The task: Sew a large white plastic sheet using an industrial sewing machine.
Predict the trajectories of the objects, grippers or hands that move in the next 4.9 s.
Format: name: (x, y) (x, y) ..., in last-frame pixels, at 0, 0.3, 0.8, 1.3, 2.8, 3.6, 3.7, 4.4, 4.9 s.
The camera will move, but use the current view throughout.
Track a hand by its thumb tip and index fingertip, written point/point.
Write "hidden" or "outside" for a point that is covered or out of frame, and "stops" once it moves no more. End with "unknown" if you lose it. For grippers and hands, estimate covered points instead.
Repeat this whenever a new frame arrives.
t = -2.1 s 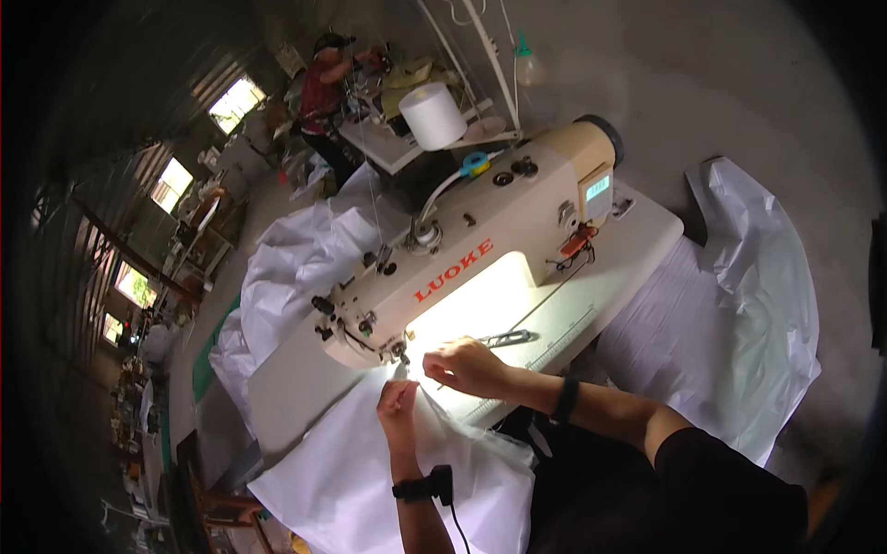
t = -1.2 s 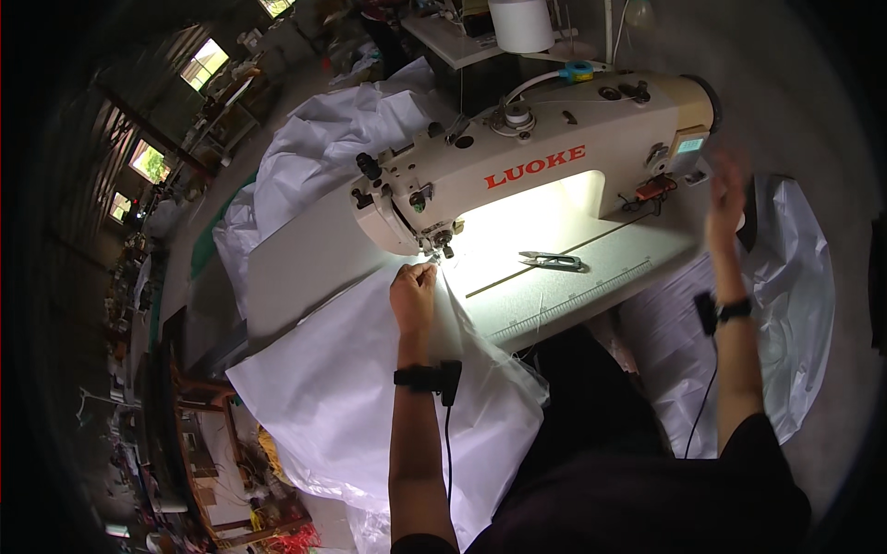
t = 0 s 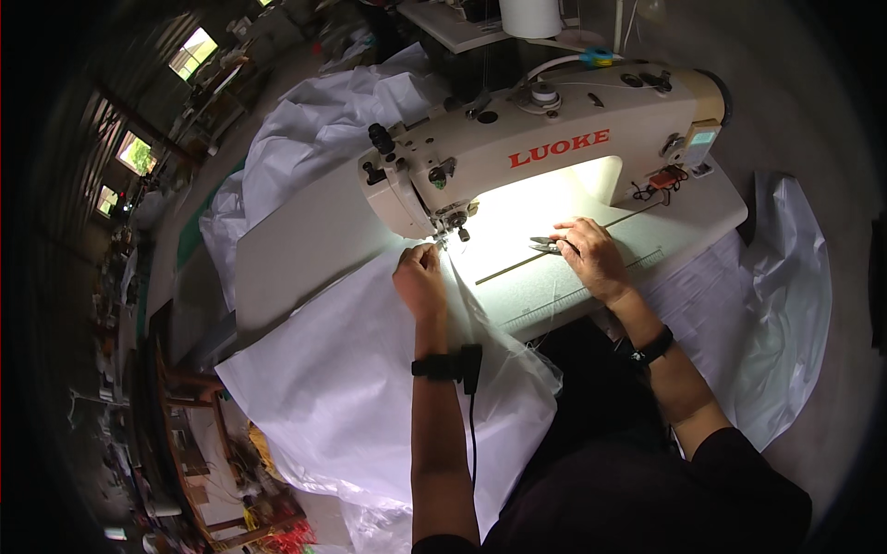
metal thread snips: (553, 245) (552, 245) (549, 246) (563, 228) stops
left hand: (433, 248)/(430, 248) (431, 248)/(428, 247) (432, 248)/(429, 246) (424, 254)/(421, 257) (422, 255)/(416, 256) (422, 250)/(416, 251) (423, 251)/(417, 252) (428, 255)/(424, 251) (438, 268)/(438, 256)
right hand: (562, 243)/(559, 238) (560, 243)/(561, 238) (556, 247)/(556, 237) (488, 228)/(483, 214) (484, 220)/(483, 207) (483, 223)/(482, 209) (484, 222)/(483, 208) (441, 247)/(440, 239) (480, 220)/(474, 217)

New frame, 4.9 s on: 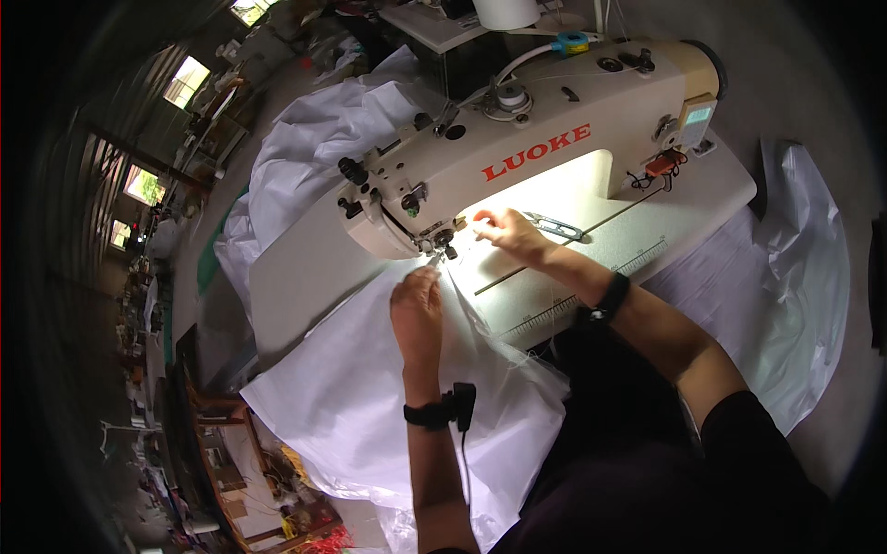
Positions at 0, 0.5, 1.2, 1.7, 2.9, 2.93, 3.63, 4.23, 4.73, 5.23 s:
large white plastic sheet: (388, 402) (386, 406) (389, 412) (390, 431) (386, 420) (386, 419) (386, 416) (393, 411) (407, 404) (408, 409)
left hand: (434, 283)/(434, 271) (466, 312)/(464, 285) (484, 332)/(473, 300) (482, 329)/(474, 297) (463, 331)/(459, 300) (464, 330)/(460, 298) (468, 332)/(464, 300) (449, 327)/(451, 305) (468, 490)/(467, 482) (498, 455)/(488, 456)
right hand: (470, 230)/(465, 227) (507, 232)/(510, 234) (519, 259)/(522, 255) (481, 277)/(466, 269) (463, 238)/(464, 231) (462, 235)/(463, 227) (470, 279)/(459, 272) (479, 295)/(478, 289) (567, 419)/(569, 408) (566, 428)/(567, 422)

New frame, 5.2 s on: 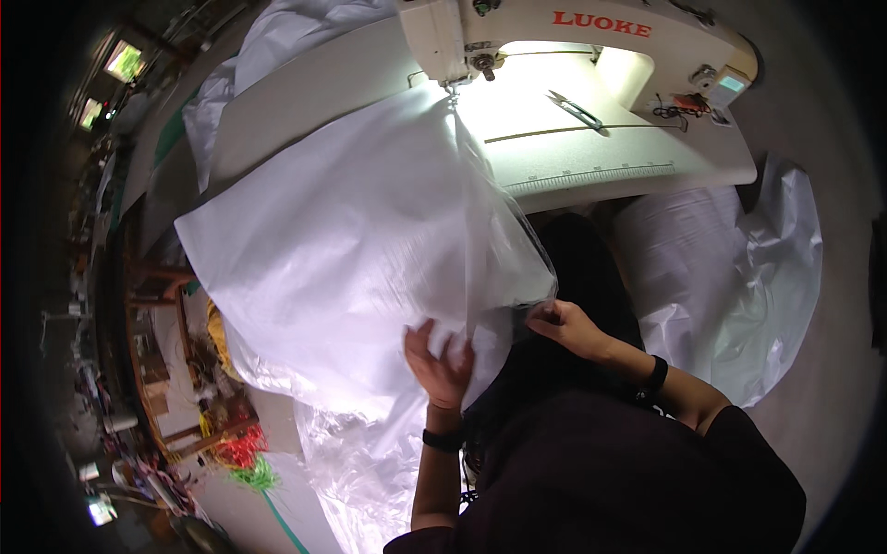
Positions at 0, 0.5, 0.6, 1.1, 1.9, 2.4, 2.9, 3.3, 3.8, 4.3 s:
large white plastic sheet: (367, 263) (358, 277) (355, 280) (379, 304) (389, 313) (375, 307) (361, 261) (340, 233) (329, 227) (344, 255)
left hand: (458, 339)/(449, 335) (453, 320)/(415, 289) (424, 344)/(396, 315) (476, 428)/(476, 409) (472, 427)/(469, 426) (515, 424)/(516, 419) (524, 406)/(527, 408) (482, 300)/(485, 301) (459, 195)/(463, 183) (456, 304)/(431, 276)
right hand: (536, 325)/(536, 320) (521, 420)/(526, 413) (523, 420)/(534, 413) (496, 445)/(488, 436) (536, 447)/(549, 435) (543, 429)/(540, 410) (495, 235)/(487, 196) (476, 227)/(472, 192) (454, 152)/(458, 159) (487, 297)/(496, 280)

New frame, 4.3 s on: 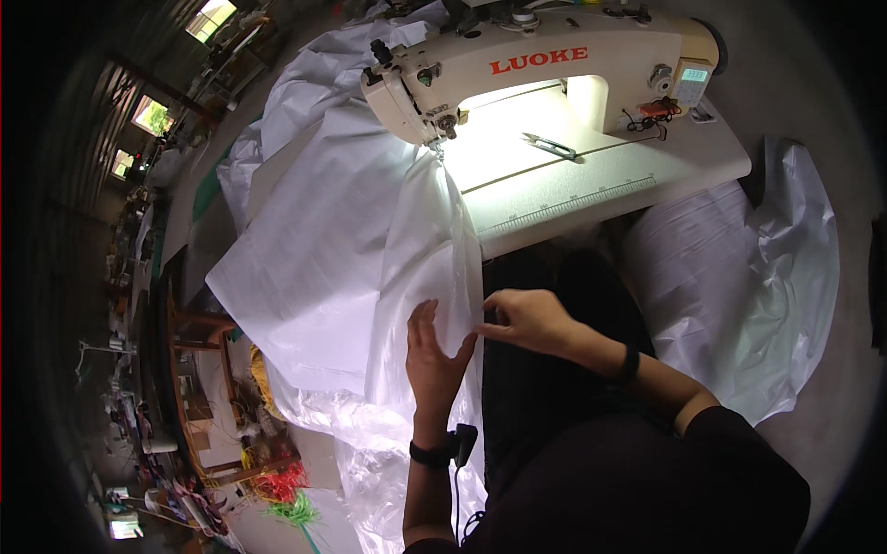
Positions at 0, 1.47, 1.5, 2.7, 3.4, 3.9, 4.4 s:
large white plastic sheet: (360, 298) (378, 307) (373, 308) (362, 299) (348, 272) (339, 263) (326, 244)
left hand: (461, 336)/(436, 312) (499, 425)/(503, 417) (500, 427)/(505, 418) (511, 417)/(510, 412) (497, 381)/(495, 378) (472, 273)/(475, 265) (443, 234)/(447, 223)
right hand: (487, 328)/(497, 313) (530, 420)/(524, 408) (532, 435)/(525, 425) (533, 348)/(532, 333) (484, 253)/(472, 219) (462, 210)/(465, 198) (405, 327)/(394, 325)

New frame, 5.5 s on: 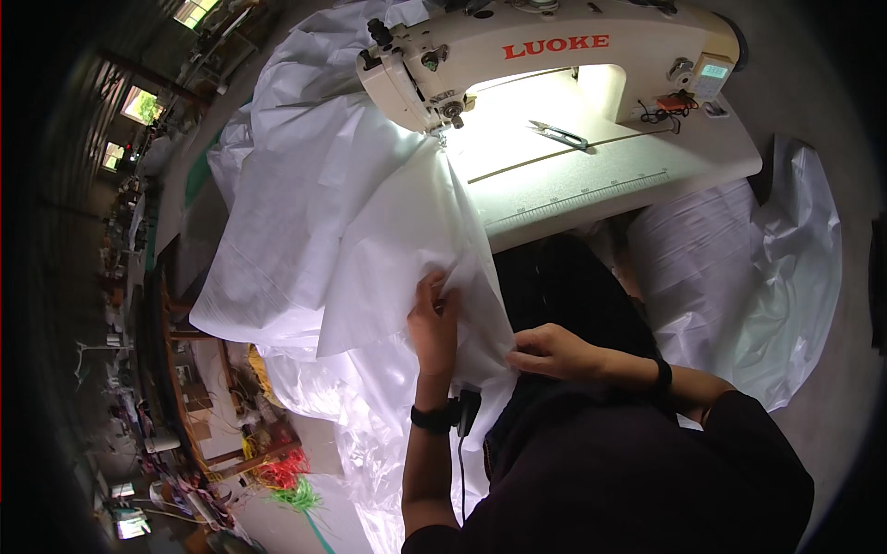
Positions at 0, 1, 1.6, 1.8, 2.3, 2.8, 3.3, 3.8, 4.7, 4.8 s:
large white plastic sheet: (360, 277) (359, 268) (372, 264) (369, 268) (355, 257) (352, 245) (346, 240) (344, 251) (356, 297) (350, 307)
left hand: (455, 292)/(442, 276) (497, 293)/(492, 301) (432, 339)/(421, 335) (454, 344)/(448, 342) (327, 352)/(319, 348) (319, 275)/(317, 274) (319, 248)/(316, 246) (340, 264)/(321, 256) (507, 363)/(506, 348) (526, 370)/(524, 348)
right hand: (508, 363)/(513, 363) (522, 354)/(528, 351) (526, 274)/(517, 234) (527, 281)/(506, 247) (491, 256)/(477, 218) (471, 202)/(458, 173) (468, 195)/(453, 167) (467, 198)/(454, 169) (465, 324)/(467, 327) (451, 318)/(452, 326)

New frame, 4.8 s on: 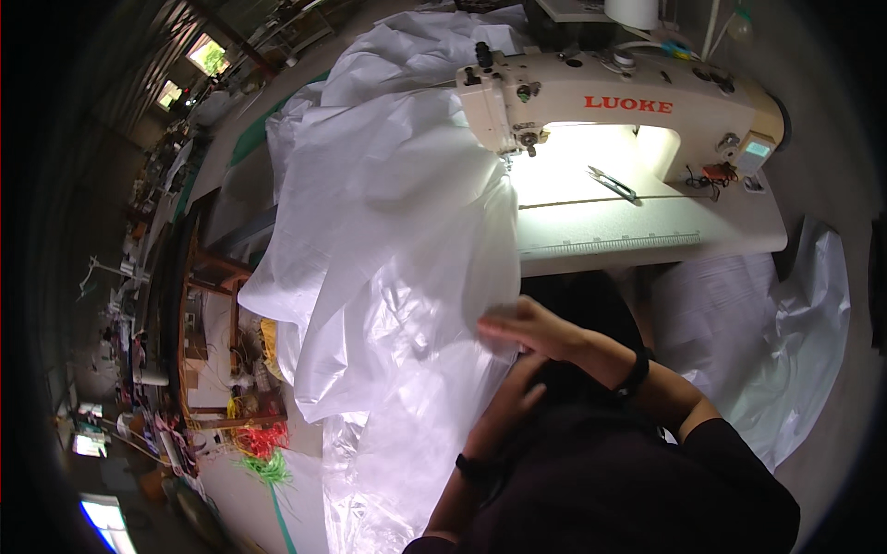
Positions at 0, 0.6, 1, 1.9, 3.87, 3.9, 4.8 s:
large white plastic sheet: (395, 291) (297, 184) (333, 276) (384, 292) (443, 304) (436, 305) (434, 290)
left hand: (539, 390)/(542, 369) (312, 303)/(313, 284) (392, 412)/(390, 397) (341, 346)/(332, 320) (440, 287)/(449, 248) (421, 315)/(433, 278) (534, 244)/(534, 214)
right hand: (490, 321)/(488, 330) (414, 274)/(413, 287) (441, 312)/(439, 306) (535, 368)/(530, 369) (570, 392)/(563, 389) (571, 392)/(564, 388) (552, 307)/(549, 306)

